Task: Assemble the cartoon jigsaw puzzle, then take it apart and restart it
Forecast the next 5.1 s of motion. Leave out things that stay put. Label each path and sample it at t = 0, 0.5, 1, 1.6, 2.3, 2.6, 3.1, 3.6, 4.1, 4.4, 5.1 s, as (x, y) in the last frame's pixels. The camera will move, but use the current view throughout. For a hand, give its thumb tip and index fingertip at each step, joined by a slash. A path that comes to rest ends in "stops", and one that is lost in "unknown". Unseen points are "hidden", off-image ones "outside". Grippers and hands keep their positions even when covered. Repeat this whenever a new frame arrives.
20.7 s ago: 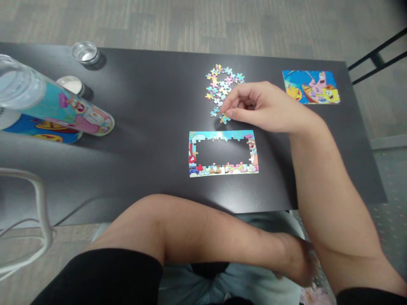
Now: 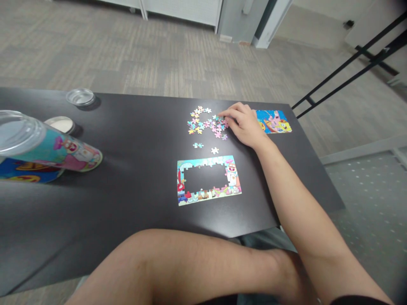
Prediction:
turquoise puzzle piece: (198, 145) (198, 145) (198, 145) (198, 145) (198, 145) hidden hidden hidden hidden (179, 134) (184, 134)
yellow puzzle piece: hidden hidden hidden hidden hidden hidden (194, 132) (192, 139) (189, 143) hidden hidden
right hand: (227, 119)/(218, 121) (226, 117)/(224, 118) (223, 121)/(219, 121) (215, 136)/(215, 124) (211, 141)/(209, 133) (200, 148)/(200, 145) (209, 130)/(206, 122) (199, 122)/(191, 118) (204, 121)/(200, 123) (204, 122)/(198, 125) (210, 125)/(208, 121)

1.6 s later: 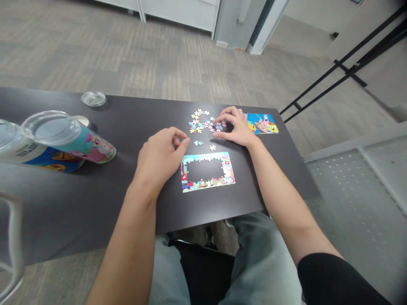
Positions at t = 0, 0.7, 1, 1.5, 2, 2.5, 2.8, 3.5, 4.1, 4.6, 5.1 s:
turquoise puzzle piece: (198, 142) (198, 142) hidden hidden hidden hidden (182, 133) (186, 134) (187, 135) (187, 135) (183, 133)
yellow puzzle piece: hidden hidden hidden (194, 132) (192, 139) (189, 142) hidden hidden hidden (195, 147) (193, 143)
left hand: (187, 143)/(186, 143) (182, 145)/(188, 139) (184, 148)/(189, 142) (186, 149)/(190, 144) (189, 149)/(189, 145) (190, 151)/(188, 143) (194, 158)/(185, 142) (195, 156)/(190, 141) (195, 156)/(191, 142) (196, 156)/(196, 144) (195, 158)/(192, 144)
right hand: (212, 136)/(213, 125) (209, 140)/(207, 133) (200, 146)/(199, 143) (208, 130)/(205, 124) (199, 123)/(191, 120) (203, 123)/(199, 124) (203, 123)/(197, 126) (208, 126)/(206, 123) (208, 124)/(210, 122) (210, 119)/(210, 117) (220, 134)/(221, 129)

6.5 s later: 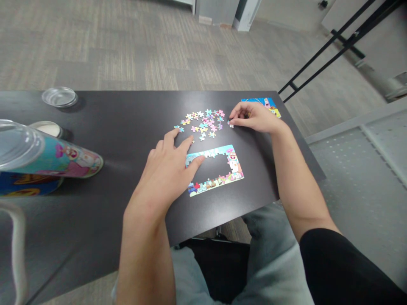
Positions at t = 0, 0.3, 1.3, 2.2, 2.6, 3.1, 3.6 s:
pink and lilac puzzle piece: (220, 127) (220, 127) (218, 134) (206, 163) stops
left hand: (195, 157)/(190, 140) (187, 147)/(188, 137) (190, 156)/(189, 139) (197, 160)/(194, 143) (199, 159)/(195, 142) (194, 155)/(190, 136) (190, 157)/(184, 155)
right hand: (225, 126)/(230, 120) (219, 132)/(218, 124) (214, 140)/(221, 132) (203, 161)/(203, 154) (204, 162)/(203, 154) (227, 110)/(233, 109) (228, 133)/(231, 124)

